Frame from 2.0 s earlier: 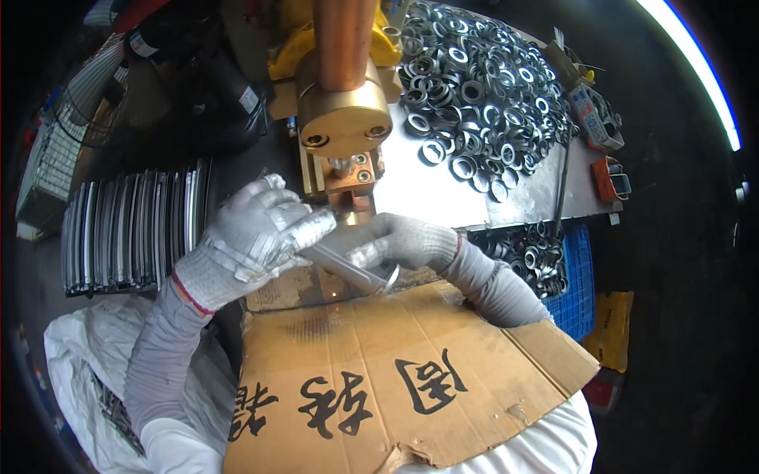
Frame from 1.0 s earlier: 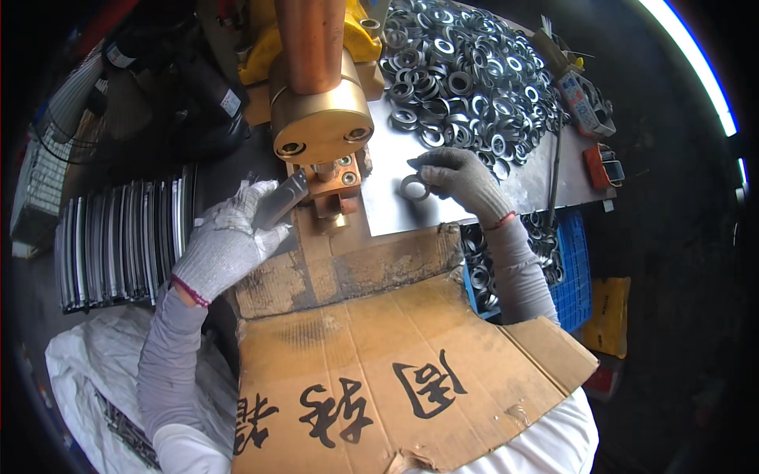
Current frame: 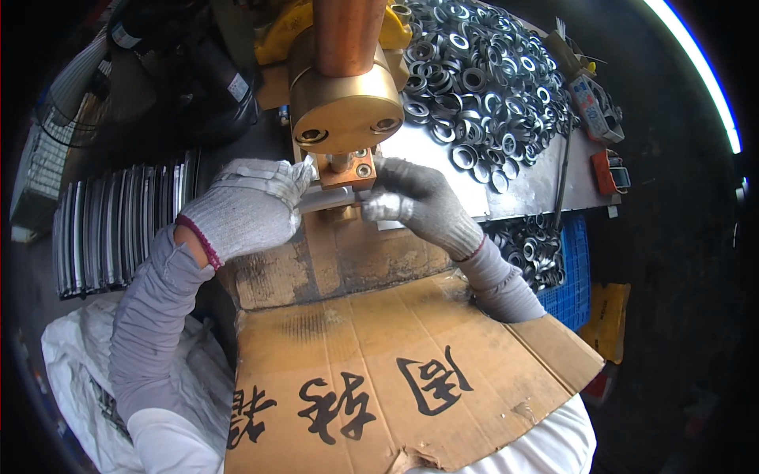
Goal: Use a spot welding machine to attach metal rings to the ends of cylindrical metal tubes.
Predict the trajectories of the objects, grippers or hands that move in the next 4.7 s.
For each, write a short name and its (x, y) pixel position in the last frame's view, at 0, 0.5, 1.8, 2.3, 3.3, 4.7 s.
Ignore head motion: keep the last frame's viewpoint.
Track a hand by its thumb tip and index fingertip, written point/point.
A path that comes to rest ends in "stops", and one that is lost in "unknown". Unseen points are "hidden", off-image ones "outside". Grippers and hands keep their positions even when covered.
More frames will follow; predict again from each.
two-strip metal frame with end ring: (296, 204) (296, 203) (287, 195) (284, 200) (272, 199) hidden
steel ring: (369, 197) (362, 196) (358, 197) (352, 197) (349, 199) hidden
left hand: (287, 200)/(291, 179) (284, 195)/(288, 180) (309, 214)/(290, 186) (302, 233)/(281, 168) (273, 219)/(269, 173) (243, 200)/(239, 192)
right hand: (366, 217)/(364, 161) (360, 216)/(356, 169) (355, 215)/(356, 162) (356, 210)/(357, 156) (426, 155)/(417, 146) (435, 172)/(417, 163)

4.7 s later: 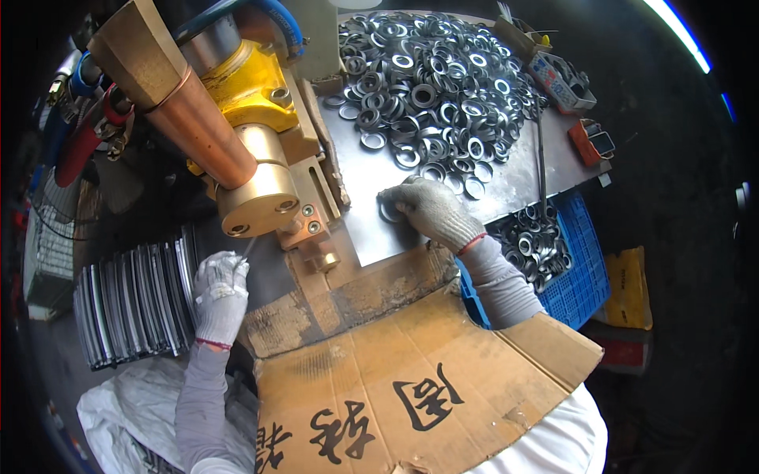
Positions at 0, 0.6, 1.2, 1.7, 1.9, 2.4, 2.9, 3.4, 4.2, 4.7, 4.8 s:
steel ring: (390, 209) (387, 213) (362, 220) (331, 242) (331, 243) (327, 248) stops
curved metal strip: (243, 258) (249, 254) (266, 265) (266, 263) (266, 265) (264, 260) (260, 265) (263, 292) stops
curved metal strip: hidden hidden hidden hidden hidden hidden hidden (192, 263) (219, 272) stops
left hand: (242, 268)/(237, 261) (264, 274)/(253, 236) (282, 278)/(266, 237) (289, 272)/(272, 237) (290, 274)/(271, 237) (279, 278)/(267, 242) (277, 279)/(267, 246) (218, 282)/(207, 270) (241, 294)/(220, 272) (217, 275)/(205, 264) (225, 278)/(212, 268)
right hand: (406, 203)/(389, 199) (398, 221)/(379, 188) (370, 243)/(360, 200) (332, 259)/(323, 216) (334, 260)/(322, 218) (326, 263)/(317, 214) (328, 263)/(315, 213) (326, 256)/(321, 226) stops

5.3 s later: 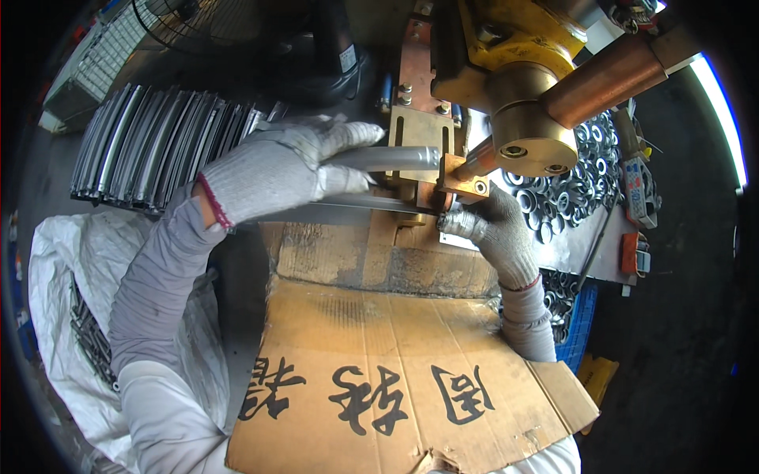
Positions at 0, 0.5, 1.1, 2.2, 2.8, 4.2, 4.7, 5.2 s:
steel ring: (447, 204) (452, 203) (448, 206) (367, 282) hidden hidden hidden hidden
curved metal strip: (368, 203) (412, 208) (385, 205) (339, 214) (352, 178) (389, 187) (385, 171) (377, 179)
curved metal strip: (344, 159) (387, 180) (375, 176) (366, 194) (359, 186) hidden (372, 191) (385, 167)
steel ring: hidden hidden hidden hidden (487, 210) (451, 202) stops
left hand: (359, 181)/(365, 133) (391, 206)/(386, 161) (369, 200)/(374, 151) (351, 155)/(376, 153) (376, 203)/(376, 156) (383, 177)/(378, 170) (404, 196)/(380, 174) (387, 213)/(383, 147)
right hand: (442, 223)/(447, 178) (444, 226)/(447, 184) (441, 236)/(453, 188) (466, 209)/(465, 194) (500, 205)/(496, 197) (445, 218)/(450, 168) stops

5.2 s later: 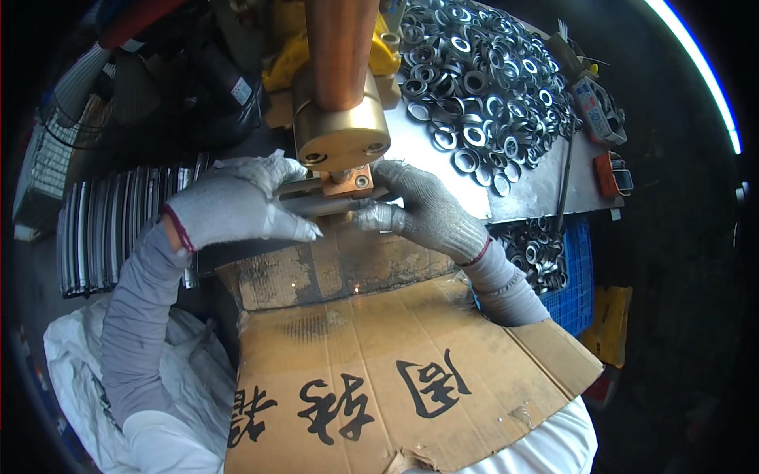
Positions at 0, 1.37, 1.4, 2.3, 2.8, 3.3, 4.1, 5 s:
curved metal strip: (291, 204) (294, 223) (298, 228) (72, 370) hidden hidden hidden hidden
curved metal strip: (294, 190) (294, 212) (298, 218) (69, 371) hidden hidden hidden hidden
steel ring: (359, 204) hidden hidden (44, 339) hidden hidden hidden hidden
steel ring: (444, 139) (417, 182) (415, 181) (414, 180) (410, 179) (410, 178) (379, 179) (360, 200)
curved metal strip: hidden hidden hidden (198, 219) (211, 202) (244, 215) (285, 209) (289, 205)
left hand: (308, 233)/(290, 170) (286, 240)/(285, 190) (291, 248)/(291, 196) (98, 352)/(80, 340) (228, 228)/(223, 212) (249, 220)/(238, 205) (310, 220)/(298, 176) (311, 219)/(297, 178)
right hand: (361, 221)/(359, 163) (427, 180)/(422, 156) (428, 176)/(424, 152) (415, 199)/(414, 164) (412, 196)/(413, 162) (415, 200)/(411, 166) (381, 209)/(378, 155) (357, 222)/(356, 175)

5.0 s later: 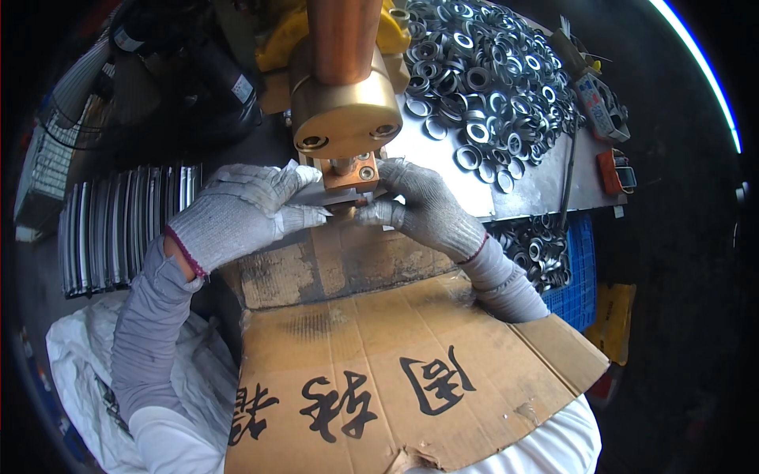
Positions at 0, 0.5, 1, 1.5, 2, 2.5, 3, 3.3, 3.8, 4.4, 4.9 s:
steel ring: (366, 199) (362, 202) (368, 202) (361, 202) (361, 200) (362, 196) (367, 195) (372, 194) (369, 201) (373, 218) (394, 277)
curved metal strip: (294, 204) (288, 198) (322, 218) (282, 230) (278, 224) (302, 221) (338, 213) (343, 211) (307, 219) (301, 221) (329, 257)
curved metal strip: hidden hidden hidden (193, 199) (229, 213) (263, 198) (297, 199) (310, 197) (287, 197) (295, 201) (333, 247)
left hand: (316, 218)/(301, 176) (311, 221)/(292, 172) (296, 234)/(291, 213) (227, 223)/(213, 204) (231, 221)/(221, 211) (281, 215)/(277, 169) (311, 217)/(300, 175) (317, 217)/(301, 177) (285, 221)/(280, 172) (284, 234)/(287, 170) (311, 239)/(340, 211)
right hand: (363, 220)/(361, 174) (359, 222)/(360, 166) (370, 220)/(366, 171) (362, 216)/(359, 178) (359, 215)/(358, 183) (362, 221)/(357, 172) (363, 220)/(363, 180) (366, 220)/(367, 179) (371, 229)/(370, 182) (364, 226)/(352, 239) (366, 247)/(358, 247)

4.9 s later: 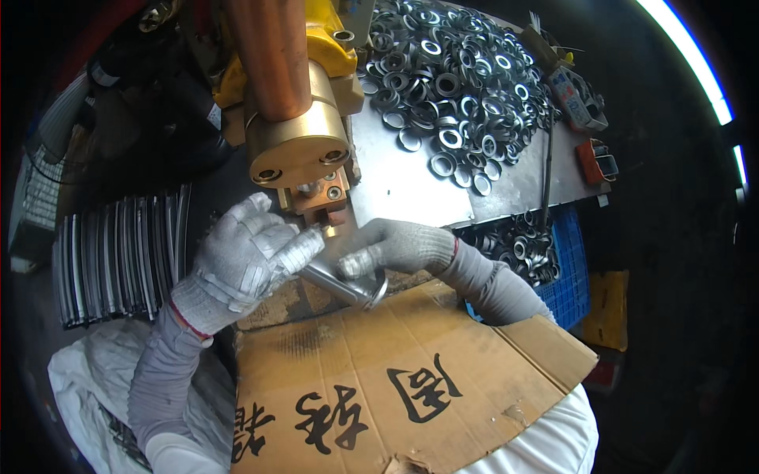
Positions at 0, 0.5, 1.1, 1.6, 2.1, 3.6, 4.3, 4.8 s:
steel ring: (375, 292) (304, 322) hidden hidden hidden hidden hidden hidden
curved metal strip: (311, 277) (252, 280) (247, 222) (288, 222) (286, 225) (275, 213) (276, 242) (276, 237)
curved metal strip: (313, 268) (270, 245) (254, 227) hidden hidden (271, 238) (275, 217) (277, 220)
steel ring: (441, 165) (441, 165) (416, 176) (400, 204) (395, 211) (342, 218) (337, 221) (337, 224)
left hand: (291, 262)/(315, 233) (238, 222)/(261, 203) (263, 245)/(245, 202) (286, 232)/(276, 197) (282, 229)/(268, 212) (291, 239)/(268, 217) (292, 262)/(269, 187) (296, 256)/(274, 205)
right hand: (345, 265)/(339, 265) (382, 207)/(383, 186) (415, 166)/(428, 145) (416, 194)/(411, 184) (403, 212)/(409, 195) (340, 235)/(336, 184) (346, 234)/(344, 174) (347, 229)/(340, 180)

